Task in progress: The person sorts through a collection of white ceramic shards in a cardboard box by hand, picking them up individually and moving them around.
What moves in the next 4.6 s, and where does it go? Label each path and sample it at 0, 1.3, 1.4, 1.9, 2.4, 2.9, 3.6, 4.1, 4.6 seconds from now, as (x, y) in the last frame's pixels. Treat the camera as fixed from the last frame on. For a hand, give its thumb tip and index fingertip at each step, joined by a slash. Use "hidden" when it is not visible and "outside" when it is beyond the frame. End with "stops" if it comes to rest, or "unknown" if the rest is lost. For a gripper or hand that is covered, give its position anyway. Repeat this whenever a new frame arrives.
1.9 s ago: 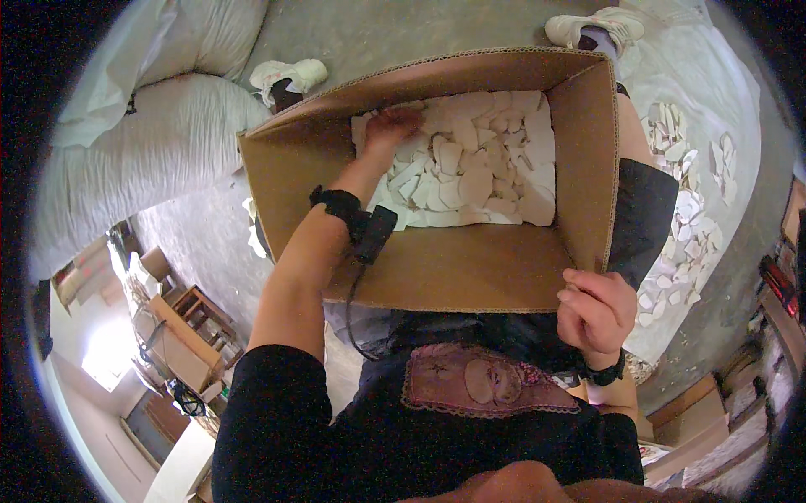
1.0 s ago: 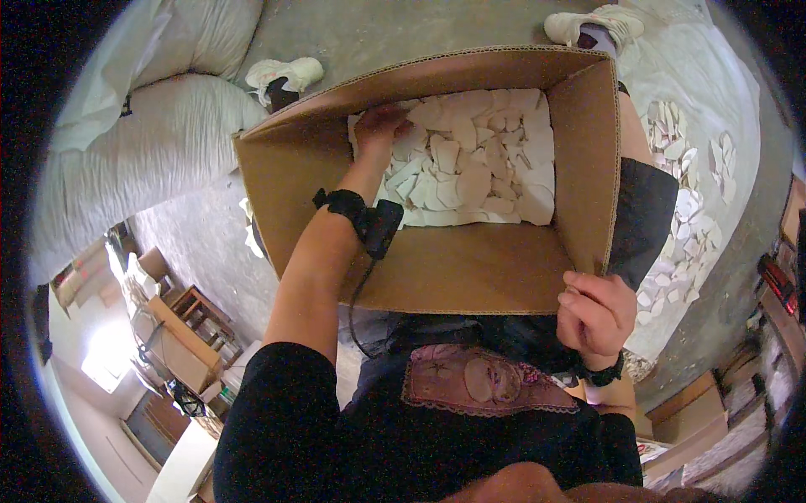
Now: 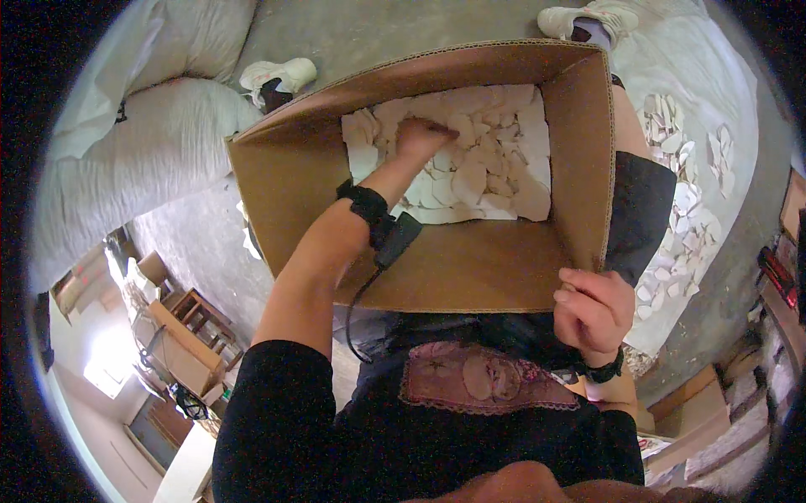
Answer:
small oval white shard: (461, 130) (420, 128) (419, 128) hidden hidden hidden hidden hidden hidden
left hand: (456, 134)/(444, 134) (408, 140)/(411, 149) (406, 140)/(409, 147) (380, 125)/(389, 130) (375, 123)/(383, 126) (371, 125)/(374, 126) (414, 139)/(402, 131) (387, 137)/(381, 129) (396, 120)/(402, 118)

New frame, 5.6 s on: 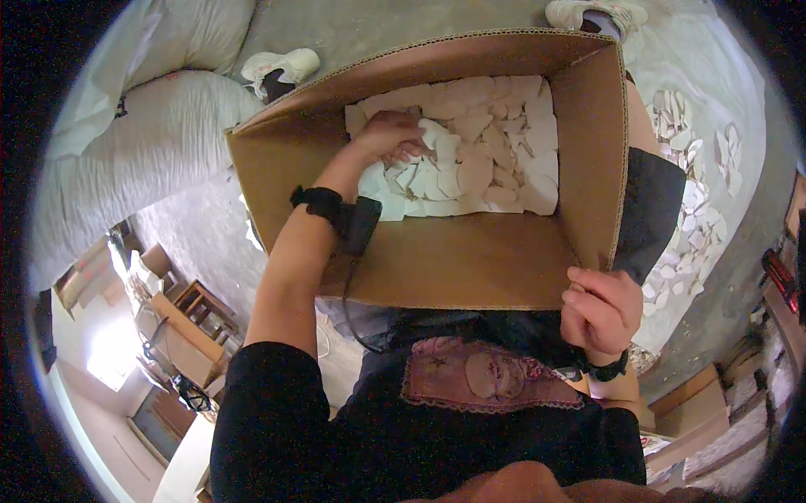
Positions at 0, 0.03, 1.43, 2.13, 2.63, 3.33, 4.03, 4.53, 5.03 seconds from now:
small pointed white shard: hidden hidden hidden (447, 129) (445, 120) (452, 104) hidden hidden hidden
left hand: (424, 132)/(422, 132) (421, 130)/(420, 131) (430, 93)/(432, 98) (451, 136)/(446, 119) (436, 119)/(441, 107) (450, 112)/(455, 111) (461, 92)/(468, 95) (465, 137)/(443, 126) (478, 116)/(482, 120)

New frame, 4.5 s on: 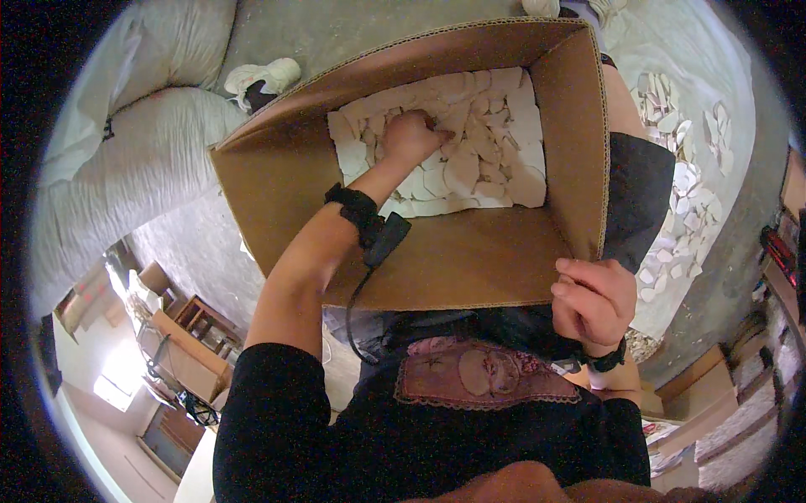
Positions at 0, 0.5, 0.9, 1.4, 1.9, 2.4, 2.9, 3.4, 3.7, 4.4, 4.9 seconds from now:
open cardboard box: (431, 169) (437, 164) (437, 160) (436, 159) (436, 158) (445, 159) (437, 165) (442, 161) stops
small angular white shard: hidden (472, 97) (486, 87) (487, 84) (487, 84) hidden hidden hidden hidden hidden hidden
left hand: (450, 135)/(428, 125) (461, 113)/(466, 117) (481, 100)/(487, 102) (489, 98)/(494, 100) (484, 98)/(491, 97) (452, 109)/(460, 105) (461, 136)/(460, 119) (468, 127)/(467, 119) (462, 113)/(463, 117) (467, 137)/(453, 117) (478, 149)/(473, 132)

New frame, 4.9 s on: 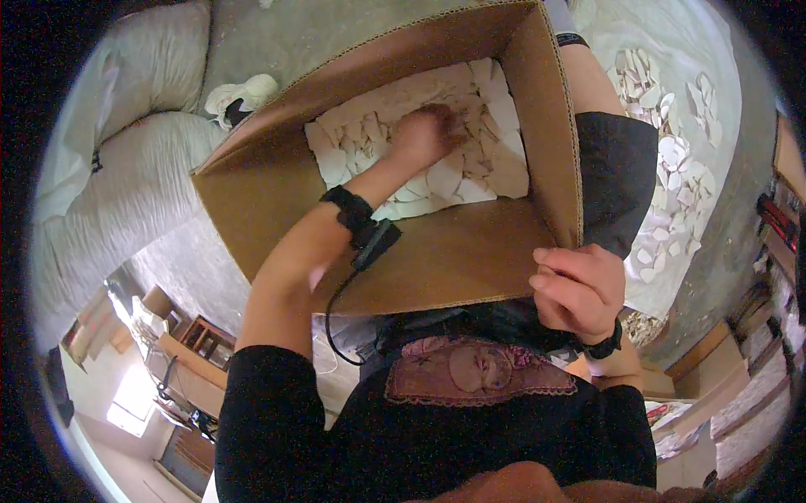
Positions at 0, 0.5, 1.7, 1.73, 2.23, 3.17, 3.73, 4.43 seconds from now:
large oval white shard: (443, 160) (439, 153) (445, 99) (446, 97) (465, 79) (472, 76) stops
left hand: (457, 144)/(449, 128) (431, 151)/(426, 147) (425, 106)/(432, 110) (430, 105)/(436, 110) (461, 95)/(462, 100) (468, 94)/(471, 98) (456, 92)/(463, 101) (423, 188)/(435, 158)

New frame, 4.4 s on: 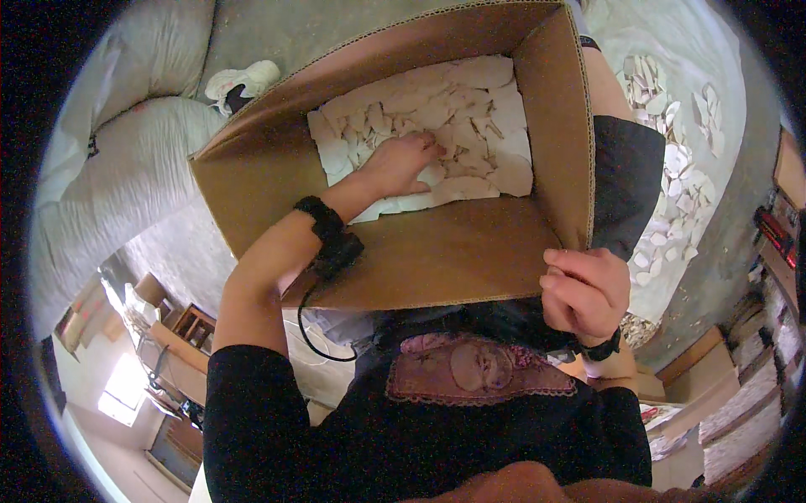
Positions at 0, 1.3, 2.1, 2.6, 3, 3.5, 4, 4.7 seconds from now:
open cardboard box: (414, 158) (408, 163) (410, 164) (409, 163) (410, 162) (413, 159) (412, 158) (401, 170)
broad angular white shard: hidden hidden hidden (412, 126) (412, 106) (417, 121) (428, 137) (403, 116)
left hand: (424, 182)/(439, 153) (417, 148)/(407, 129) (408, 183)/(421, 164) (403, 130)/(405, 121) (400, 118)/(401, 109) (402, 125)/(401, 127) (419, 139)/(419, 121) (388, 125)/(392, 127)

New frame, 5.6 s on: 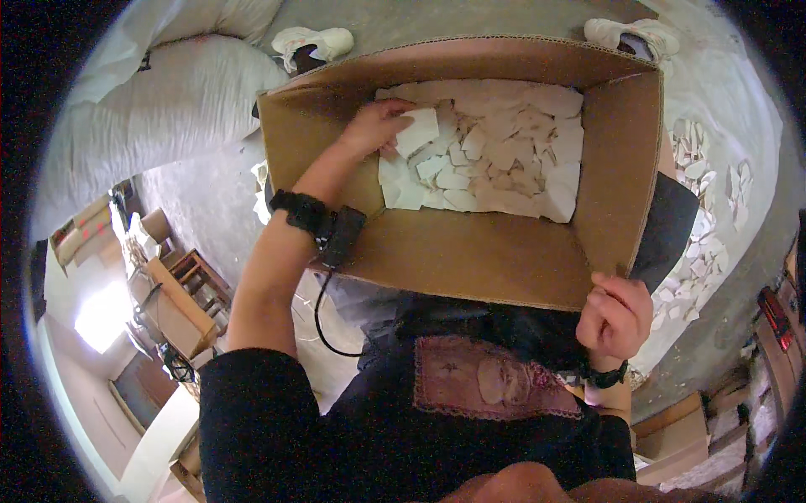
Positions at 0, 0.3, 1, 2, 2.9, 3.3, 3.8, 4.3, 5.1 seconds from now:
open cardboard box: (474, 174) (469, 173) (457, 165) (473, 170) (480, 165) (484, 162) (491, 157) (495, 158) (473, 169)
rounded triangular white shard: hidden hidden hidden hidden hidden hidden hidden (471, 118) (422, 108)
left hand: (409, 120)/(411, 115) (421, 140)/(418, 134) (420, 118)/(422, 113) (420, 159)/(411, 149) (424, 137)/(405, 132) (463, 152)/(468, 126) (491, 145)/(487, 136) (453, 120)/(448, 118) (417, 126)/(418, 125)
right hand: (589, 293)/(593, 296) (597, 291)/(595, 295) (600, 287)/(599, 294) (584, 293)/(587, 296) (579, 295)/(588, 296) (577, 298)/(587, 296) (574, 301)/(581, 299) (575, 298)/(581, 297) (583, 295)/(589, 297)

